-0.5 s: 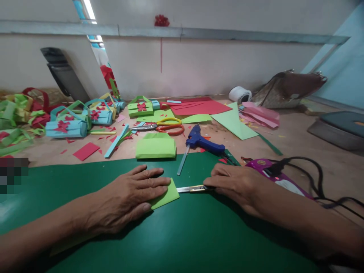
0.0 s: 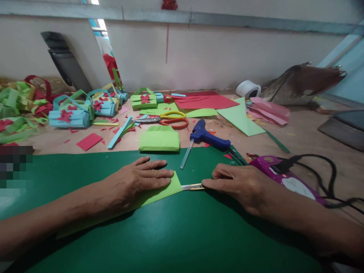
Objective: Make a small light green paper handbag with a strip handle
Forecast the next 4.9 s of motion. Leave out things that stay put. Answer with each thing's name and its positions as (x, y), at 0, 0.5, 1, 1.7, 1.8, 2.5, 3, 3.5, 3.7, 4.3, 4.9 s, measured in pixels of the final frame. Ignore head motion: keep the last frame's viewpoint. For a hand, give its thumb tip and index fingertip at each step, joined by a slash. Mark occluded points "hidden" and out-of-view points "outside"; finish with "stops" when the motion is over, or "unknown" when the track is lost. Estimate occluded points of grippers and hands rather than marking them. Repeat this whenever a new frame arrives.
metal utility knife: (198, 187) (196, 189) (189, 194) (167, 202) (172, 200) (188, 196) (182, 199) (162, 207) (153, 210) (131, 221) (153, 190)
light green paper strip: (142, 199) (141, 201) (139, 201) (143, 201) (147, 201) (153, 195) (152, 195) (152, 196) (152, 195) (155, 191) (145, 203)
left hand: (156, 189)/(172, 184) (154, 192)/(174, 183) (154, 192)/(173, 183) (157, 195)/(176, 182) (163, 195)/(181, 182) (130, 198)/(155, 190) (130, 197)/(155, 190) (130, 197)/(154, 189) (130, 197)/(154, 189) (130, 199)/(155, 189) (137, 204)/(157, 196)
right hand: (224, 185)/(200, 187) (224, 192)/(204, 194) (219, 199)/(191, 199) (194, 203)/(175, 208) (200, 202)/(183, 207) (212, 195)/(188, 197) (210, 201)/(185, 203) (189, 208)/(165, 212) (181, 212)/(155, 216) (158, 224)/(139, 229) (190, 193)/(161, 186)

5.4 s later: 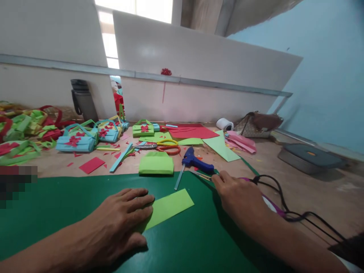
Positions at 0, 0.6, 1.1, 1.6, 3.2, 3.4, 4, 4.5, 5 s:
metal utility knife: (206, 177) (191, 170) (204, 175) stops
light green paper strip: (154, 213) (154, 215) (161, 213) (157, 197) (155, 214) (163, 213) (162, 212) (163, 209) (163, 208)
light green paper strip: hidden hidden hidden hidden (128, 172) (121, 171) stops
left hand: (147, 238)/(157, 214) (142, 219)/(152, 207) (148, 220)/(155, 202) (140, 199)/(140, 207) (128, 175)/(128, 180) (151, 220)/(149, 209) (144, 220)/(144, 232) (149, 215)/(143, 230) (144, 212)/(139, 226)
right hand: (227, 183)/(218, 184) (194, 180)/(194, 178) (180, 218)/(184, 211) (178, 210)/(178, 214) (187, 208)/(186, 221) (185, 205)/(187, 220) (178, 213)/(185, 224) (176, 207)/(185, 217) (179, 202)/(189, 213)

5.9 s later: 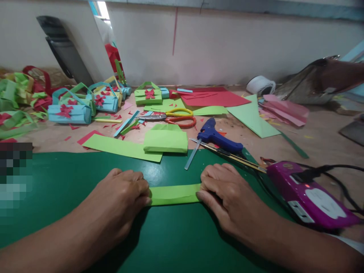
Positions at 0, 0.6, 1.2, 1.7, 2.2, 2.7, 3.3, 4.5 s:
light green paper strip: (175, 195) (173, 195) (176, 195) (176, 195) (172, 193) (176, 194) (176, 196) (152, 204)
left hand: (146, 195)/(143, 211) (148, 194)/(141, 207) (147, 196)/(139, 210) (147, 194)/(142, 206) (146, 205)/(173, 203) (145, 204)/(171, 202) (150, 203)/(175, 204) (123, 201)/(115, 217)
right hand: (200, 188)/(210, 202) (199, 189)/(211, 202) (207, 190)/(215, 204) (206, 187)/(208, 197) (200, 210)/(173, 199) (218, 215)/(196, 200) (263, 206)/(231, 188) (179, 200)/(190, 210)

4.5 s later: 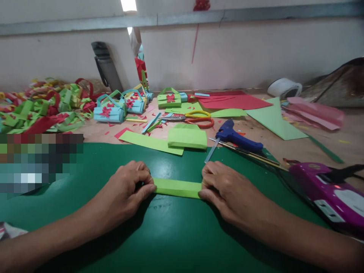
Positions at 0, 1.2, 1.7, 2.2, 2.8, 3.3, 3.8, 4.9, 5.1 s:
light green paper strip: (177, 188) (183, 188) (183, 189) (185, 189) (195, 191) (196, 190) (199, 191) (205, 192) (197, 191)
left hand: (155, 182)/(148, 194) (157, 192)/(186, 192) (160, 194)/(184, 198) (120, 193)/(143, 191) (186, 234)/(191, 209) (185, 233)/(196, 207) (184, 233)/(198, 206) (204, 260)/(202, 207) (179, 240)/(184, 201)
right hand: (201, 188)/(211, 198) (203, 190)/(207, 194) (203, 191)/(208, 195) (203, 189)/(208, 195) (215, 189)/(209, 191) (222, 206)/(199, 200) (242, 212)/(215, 203) (226, 217)/(214, 208) (229, 216)/(214, 208)

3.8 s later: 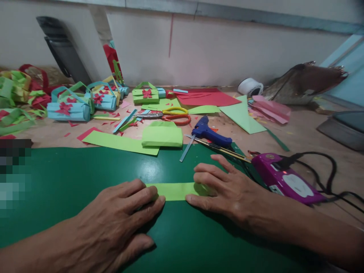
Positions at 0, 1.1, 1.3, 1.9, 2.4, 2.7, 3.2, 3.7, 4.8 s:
light green paper strip: (172, 191) (178, 192) (171, 192) (173, 186) (182, 181) (174, 186) stops
left hand: (155, 240)/(170, 208) (173, 266)/(176, 207) (148, 250)/(157, 204) (100, 218)/(109, 204) (175, 197)/(177, 192) (167, 198)/(166, 202) (152, 189)/(149, 204) (149, 186)/(142, 199) (146, 183)/(142, 198)
right hand: (212, 206)/(188, 201) (198, 213)/(187, 206) (201, 212)/(187, 206) (215, 205)/(202, 206) (202, 205)/(197, 203) (197, 199)/(196, 199) (201, 185)/(203, 197) (200, 178)/(204, 188) (199, 175)/(201, 185)

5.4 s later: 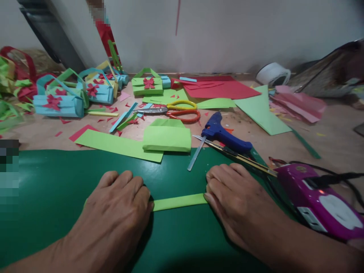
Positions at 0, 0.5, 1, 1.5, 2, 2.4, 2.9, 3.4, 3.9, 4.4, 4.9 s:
light green paper strip: (176, 202) (176, 202) (168, 202) (168, 204) (168, 203) (172, 203) (187, 212) (181, 214) (172, 212) (157, 210) (156, 210)
left hand: (142, 200)/(140, 216) (142, 202)/(163, 196) (149, 214)/(177, 208) (144, 208)/(175, 205) (152, 218)/(177, 208) (152, 214)/(172, 204) (155, 207)/(181, 196) (167, 217)/(179, 204) (150, 218)/(151, 226) (122, 208)/(116, 226) (123, 204)/(116, 222)
right hand: (211, 191)/(212, 202) (211, 192)/(196, 192) (203, 219)/(175, 205) (235, 218)/(208, 202) (232, 216)/(205, 196) (213, 214)/(200, 203) (245, 205)/(226, 195) (187, 210)/(189, 218) (184, 209)/(191, 223) (183, 200)/(191, 217) (183, 197)/(190, 212)

